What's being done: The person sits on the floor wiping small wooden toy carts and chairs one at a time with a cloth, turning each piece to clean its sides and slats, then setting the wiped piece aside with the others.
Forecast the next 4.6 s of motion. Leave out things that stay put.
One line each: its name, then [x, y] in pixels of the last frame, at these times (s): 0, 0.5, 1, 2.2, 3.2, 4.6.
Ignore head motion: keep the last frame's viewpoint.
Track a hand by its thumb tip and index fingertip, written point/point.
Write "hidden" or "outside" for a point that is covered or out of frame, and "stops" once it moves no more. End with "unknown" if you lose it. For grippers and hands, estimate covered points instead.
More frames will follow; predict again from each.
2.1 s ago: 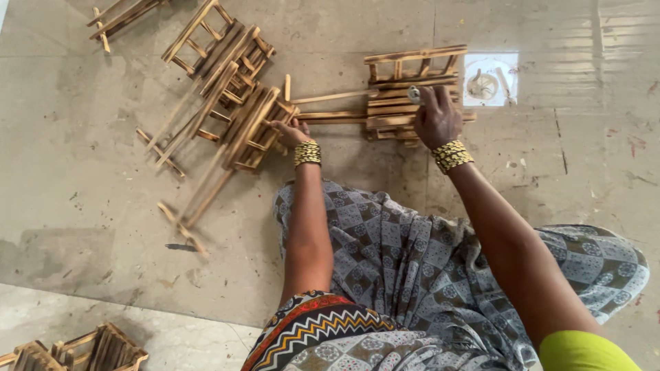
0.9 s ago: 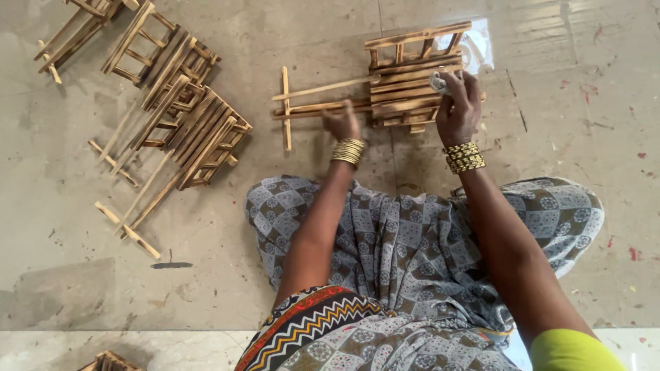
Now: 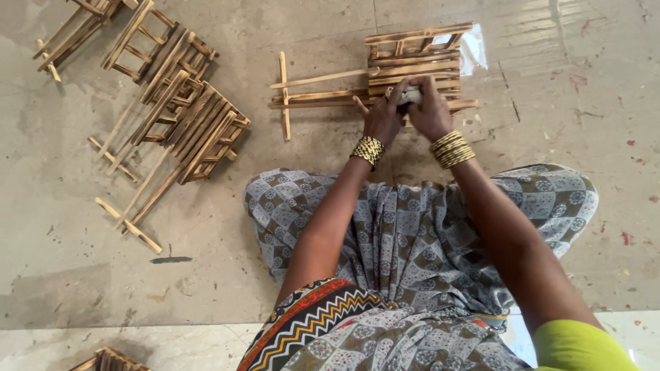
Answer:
small grey-white cloth: [406, 96] [415, 91] [416, 93] [424, 106] [424, 107] [416, 107]
left hand: [402, 104]/[407, 72] [408, 95]/[404, 68] [406, 99]/[406, 77] [383, 89]/[387, 78] [378, 89]/[380, 81] [282, 38]/[251, 39]
right hand: [409, 97]/[410, 74] [419, 198]/[433, 185] [412, 111]/[424, 106] [429, 107]/[420, 86] [414, 122]/[412, 93] [426, 112]/[408, 102]

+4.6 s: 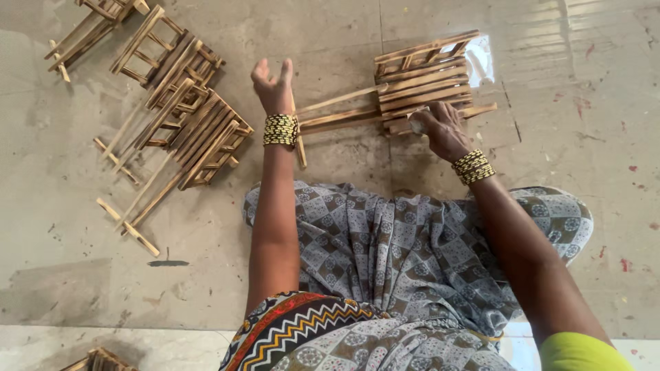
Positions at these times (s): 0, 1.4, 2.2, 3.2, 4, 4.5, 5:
wooden toy cart: [404, 95] [421, 86] [417, 83] [420, 90] [414, 87] [433, 91] [424, 92]
small grey-white cloth: [419, 122] [374, 75] [373, 87] [426, 75] [411, 50] [373, 53] [415, 3]
left hand: [288, 49]/[257, 49] [347, 80]/[346, 56] [357, 94]/[341, 70] [370, 105]/[343, 56] [371, 104]/[345, 56] [375, 109]/[355, 59] [391, 109]/[367, 57]
right hand: [429, 127]/[411, 116] [376, 86]/[388, 57] [379, 97]/[381, 75] [421, 73]/[435, 56] [410, 69]/[414, 44] [381, 80]/[378, 55] [443, 8]/outside

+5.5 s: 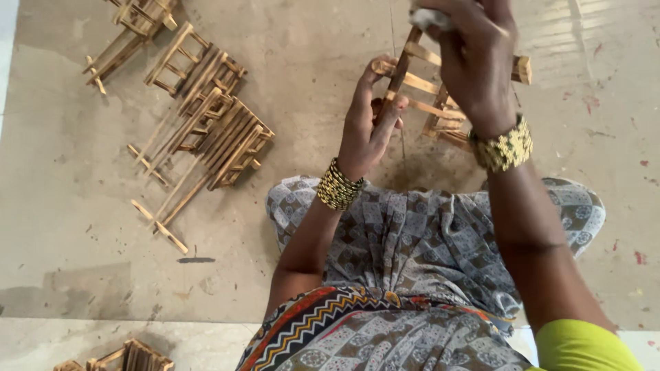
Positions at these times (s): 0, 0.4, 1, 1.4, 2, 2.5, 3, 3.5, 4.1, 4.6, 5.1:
wooden toy cart: [437, 93] [435, 83] [436, 84] [444, 85] [443, 91] [447, 90] [447, 86] [439, 80] [400, 75] [408, 72] [416, 68]
small grey-white cloth: [430, 19] [417, 92] [426, 99] [414, 80] [451, 78] [385, 30] [394, 90] [401, 86] [398, 82] [430, 101] [412, 96]
left hand: [401, 100]/[385, 61] [373, 83]/[360, 49] [367, 79]/[352, 43] [375, 92]/[363, 52] [371, 94]/[358, 59] [360, 93]/[355, 55] [371, 85]/[367, 49] [364, 73]/[349, 42] [372, 76]/[354, 51] [403, 50]/[367, 32] [419, 44]/[382, 30]
right hand: [445, 18]/[435, 3] [415, 99]/[420, 86] [423, 100]/[427, 89] [411, 82]/[414, 72] [453, 81]/[456, 72] [382, 68]/[378, 44] [396, 115]/[402, 94] [403, 101]/[408, 80] [395, 98]/[397, 79] [438, 121]/[423, 103] [410, 118]/[405, 105]

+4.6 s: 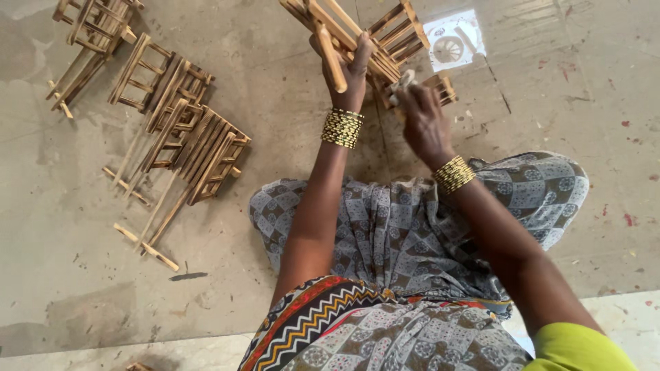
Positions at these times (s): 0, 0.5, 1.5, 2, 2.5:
small grey-white cloth: [405, 87] [385, 84] [401, 86] [444, 76] [416, 73]
left hand: [368, 38]/[330, 24] [384, 29]/[345, 20] [372, 32]/[338, 23] [340, 30]/[299, 18] [311, 33]/[258, 33]
right hand: [416, 106]/[399, 90] [386, 107]/[379, 94] [421, 106]/[401, 95] [444, 74]/[449, 78] [413, 83]/[413, 74]

